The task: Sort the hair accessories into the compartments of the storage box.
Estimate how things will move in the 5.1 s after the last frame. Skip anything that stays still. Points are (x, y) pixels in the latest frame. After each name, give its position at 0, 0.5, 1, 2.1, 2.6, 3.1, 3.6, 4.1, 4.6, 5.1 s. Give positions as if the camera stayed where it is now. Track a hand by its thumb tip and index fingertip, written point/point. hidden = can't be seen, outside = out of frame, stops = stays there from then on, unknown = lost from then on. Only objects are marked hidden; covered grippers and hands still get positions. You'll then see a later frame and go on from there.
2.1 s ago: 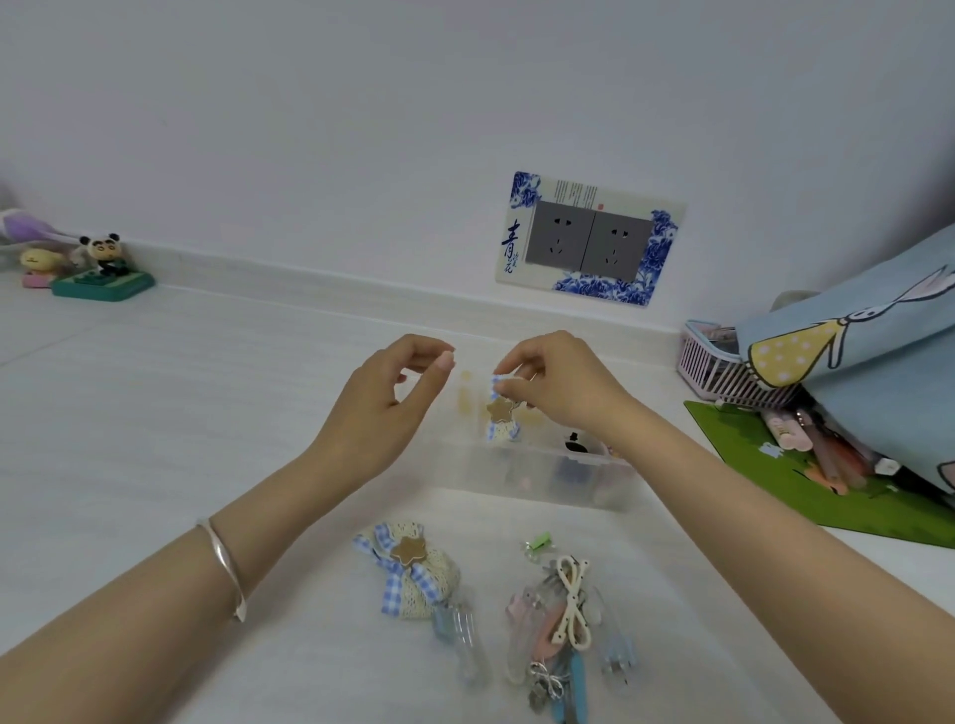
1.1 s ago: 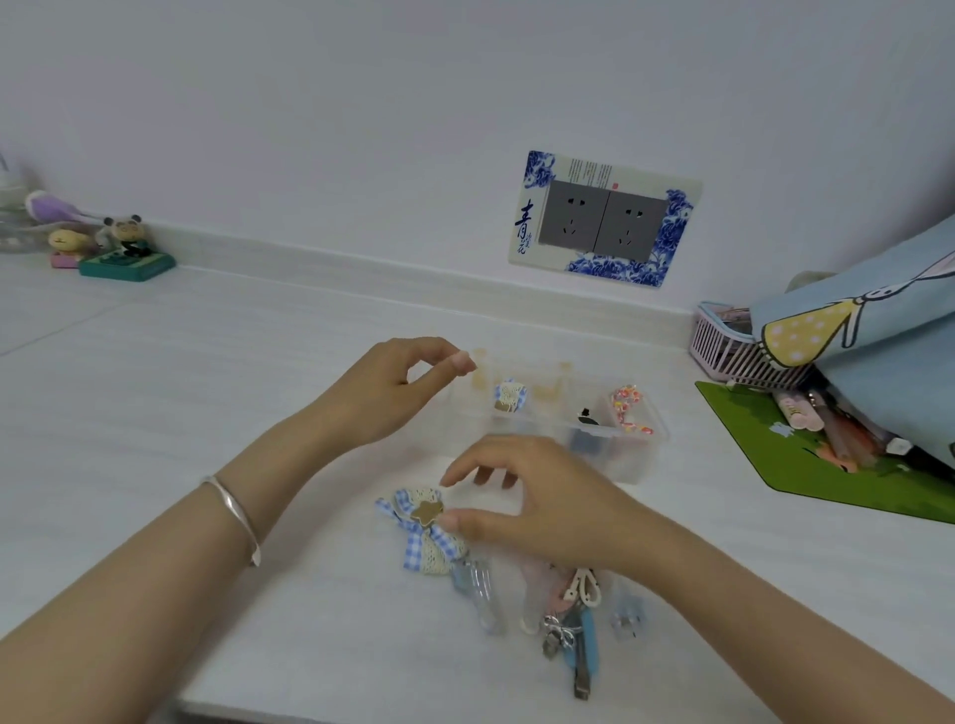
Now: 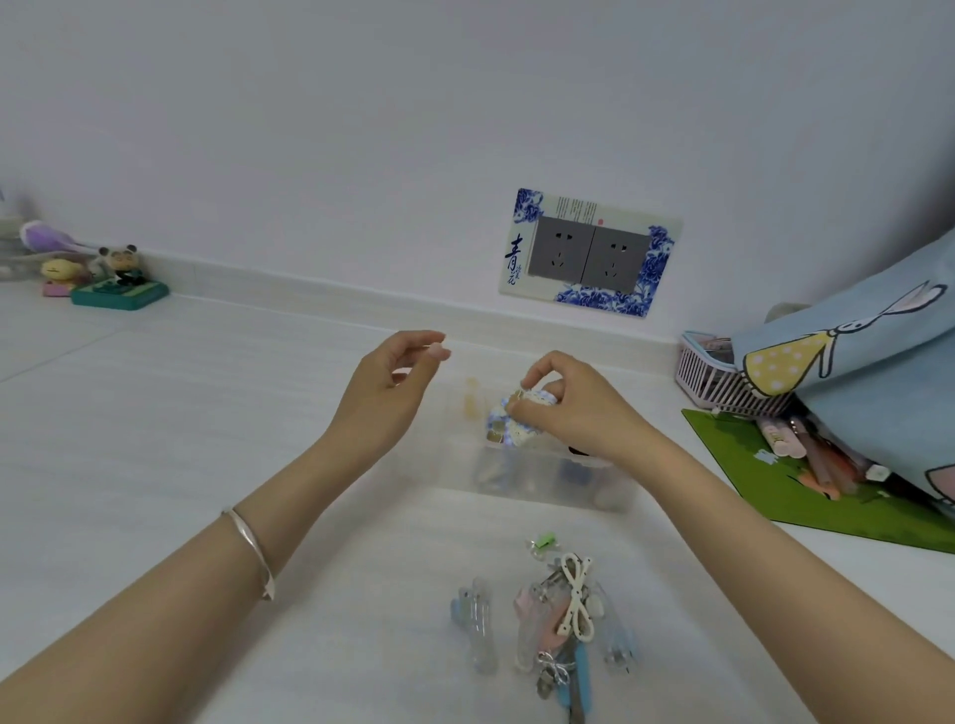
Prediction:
cream bow-shaped hair clip: (576, 597) (576, 597) (576, 597) (576, 597) (568, 599) (556, 611) (549, 621) (574, 489) (536, 456) (546, 453)
left hand: (439, 345)/(448, 336) (439, 349)/(450, 341) (483, 384)/(497, 394) (539, 484)/(546, 487) (531, 492)/(539, 496) (529, 496)/(537, 500) (554, 619)/(543, 575) (545, 530)/(535, 505) (527, 502)/(519, 488) (536, 582)/(529, 580)
right hand: (508, 405)/(523, 390) (495, 406)/(493, 422) (540, 440)/(522, 437) (595, 420)/(592, 417) (576, 577)/(583, 569) (568, 580)/(568, 572) (552, 573)/(553, 574) (587, 462)/(584, 460) (539, 413)/(537, 416) (572, 502)/(565, 503)

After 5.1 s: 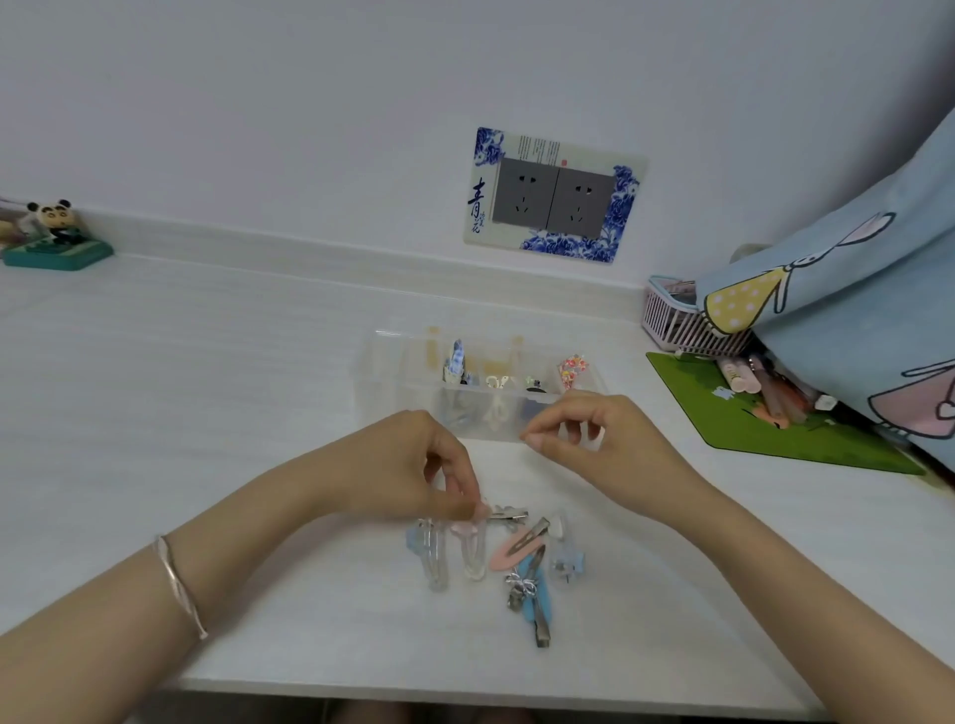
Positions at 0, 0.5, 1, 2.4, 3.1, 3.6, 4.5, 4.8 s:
clear hair clip with pink charm: (473, 540) (507, 433) (530, 335) (500, 384) (500, 384) (500, 384) hidden hidden
clear hair clip with blue charm: (566, 555) (566, 555) (566, 555) (566, 555) (553, 483) (530, 352) (501, 378) hidden
clear hair clip with blue charm: (430, 549) (430, 549) (430, 549) (430, 549) (440, 496) (449, 474) (437, 471) (414, 370)
left hand: (489, 512)/(483, 511) (487, 398)/(488, 402) (465, 334)/(474, 330) (488, 541)/(495, 492) (487, 533)/(510, 466) (483, 500)/(506, 438) (475, 460)/(492, 417) (434, 338)/(426, 300)
right hand: (526, 436)/(519, 437) (516, 419)/(486, 412) (514, 336)/(513, 318) (549, 528)/(537, 493) (542, 476)/(535, 466) (513, 340)/(520, 325) (510, 342)/(488, 343) (444, 388)/(444, 355)

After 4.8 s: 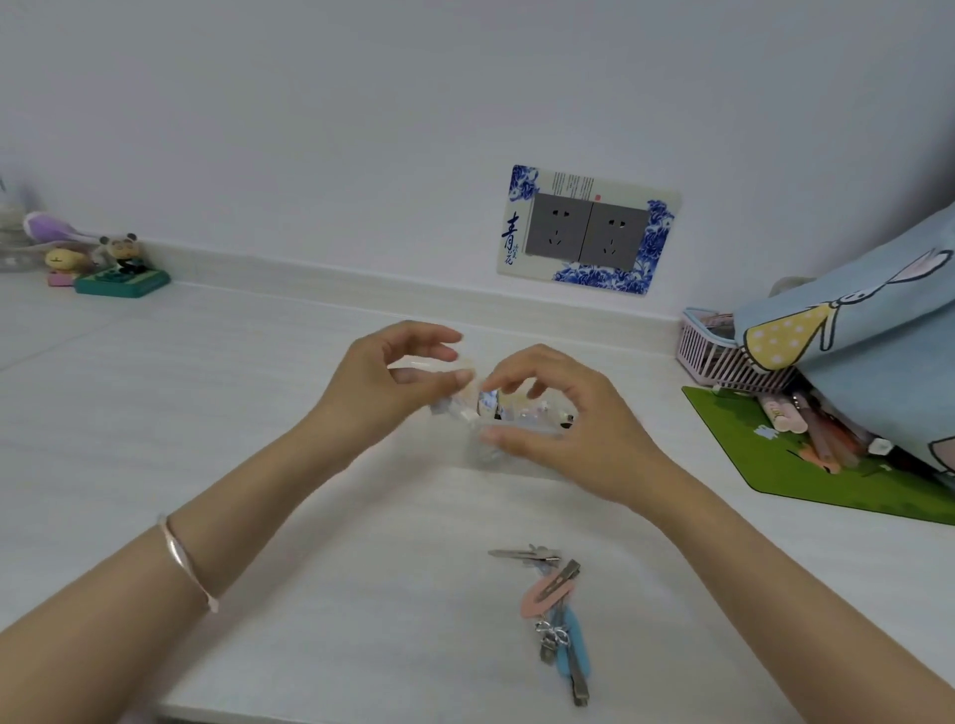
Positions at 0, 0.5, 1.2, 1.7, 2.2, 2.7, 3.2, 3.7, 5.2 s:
clear hair clip with blue charm: (449, 403) (462, 370) hidden hidden hidden hidden hidden hidden hidden
silver alligator clip with bow: (528, 554) (528, 554) (528, 554) (523, 554) (481, 389) hidden hidden hidden hidden
silver alligator clip with bow: (551, 636) (551, 636) (551, 636) (551, 636) (551, 636) (551, 636) (549, 630) (531, 585) hidden
pink oval hair clip: (549, 590) (549, 590) (549, 590) (549, 590) (549, 590) (549, 590) (549, 590) (549, 590) (474, 385)
left hand: (470, 373)/(462, 335) (417, 351)/(414, 323) (403, 395)/(400, 349) (430, 384)/(408, 340) (418, 363)/(420, 339) (445, 371)/(454, 345) (556, 662)/(582, 606) (518, 592)/(544, 583) (435, 400)/(434, 377)
right hand: (479, 424)/(480, 391) (474, 352)/(474, 349) (471, 378)/(471, 370) (527, 560)/(531, 543) (474, 388)/(468, 386) (514, 399)/(503, 388) (589, 505)/(583, 495) (565, 537)/(554, 529) (483, 387)/(493, 385)

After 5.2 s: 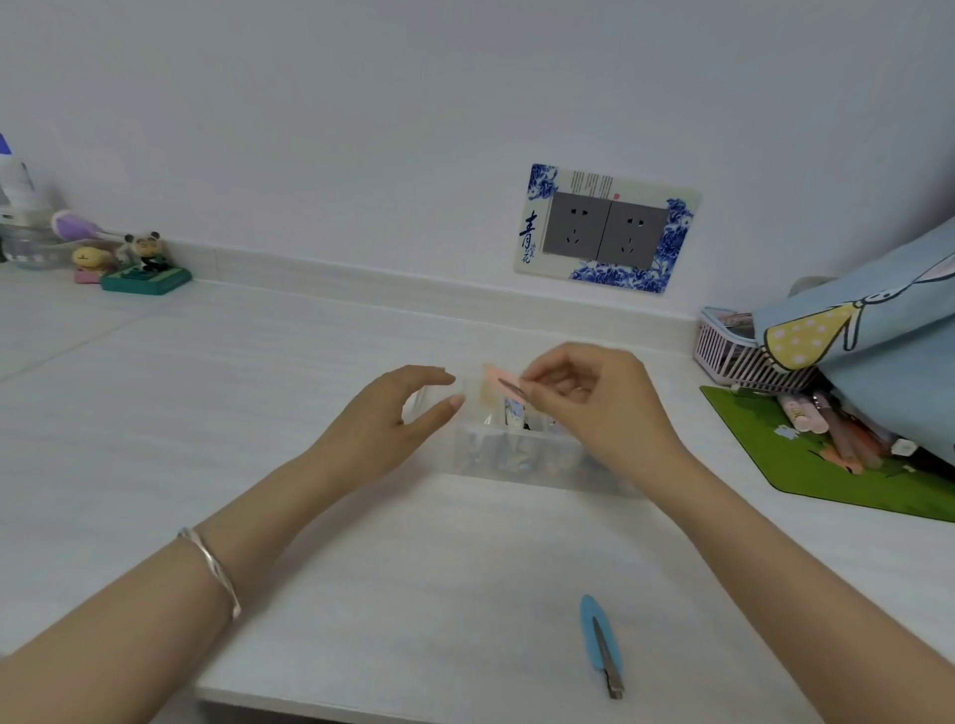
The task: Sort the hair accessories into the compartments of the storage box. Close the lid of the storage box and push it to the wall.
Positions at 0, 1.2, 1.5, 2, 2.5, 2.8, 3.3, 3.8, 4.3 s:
blue oval hair clip: (601, 642) (619, 644) (619, 641) (596, 573) (471, 389) (473, 396) (478, 408) (482, 419) (482, 419)
left hand: (461, 398)/(458, 375) (595, 634)/(600, 608) (605, 638)/(617, 602) (583, 580)/(595, 565) (474, 392)/(482, 372) (512, 386)/(503, 364) (517, 378)/(522, 372) (475, 344)/(436, 328) (469, 307)/(468, 309)
right hand: (512, 385)/(520, 383) (602, 438)/(607, 434) (592, 451)/(594, 442) (581, 477)/(577, 422) (567, 475)/(565, 421) (566, 458)/(561, 409) (578, 424)/(562, 397) (613, 372)/(628, 370) (663, 344)/(652, 335)

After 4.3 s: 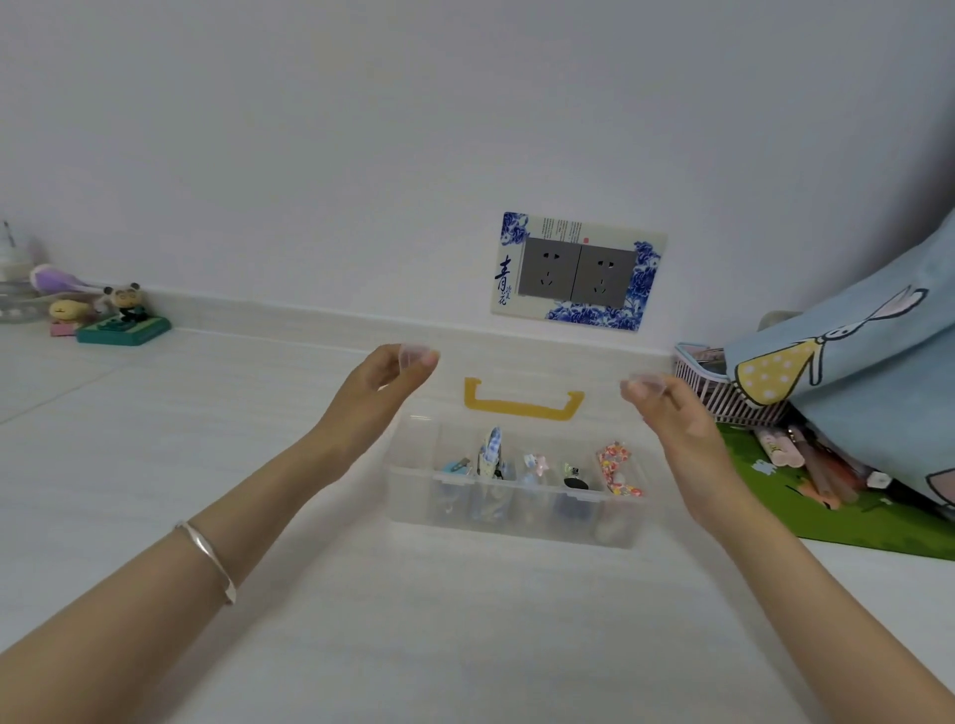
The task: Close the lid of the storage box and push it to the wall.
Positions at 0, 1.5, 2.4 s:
clear plastic storage box with yellow handle: (516, 481) (564, 433) (615, 374)
left hand: (436, 358)/(438, 357) (518, 423)/(516, 390) (569, 366)/(572, 342)
right hand: (630, 389)/(622, 378) (632, 440)/(627, 416) (667, 388)/(668, 364)

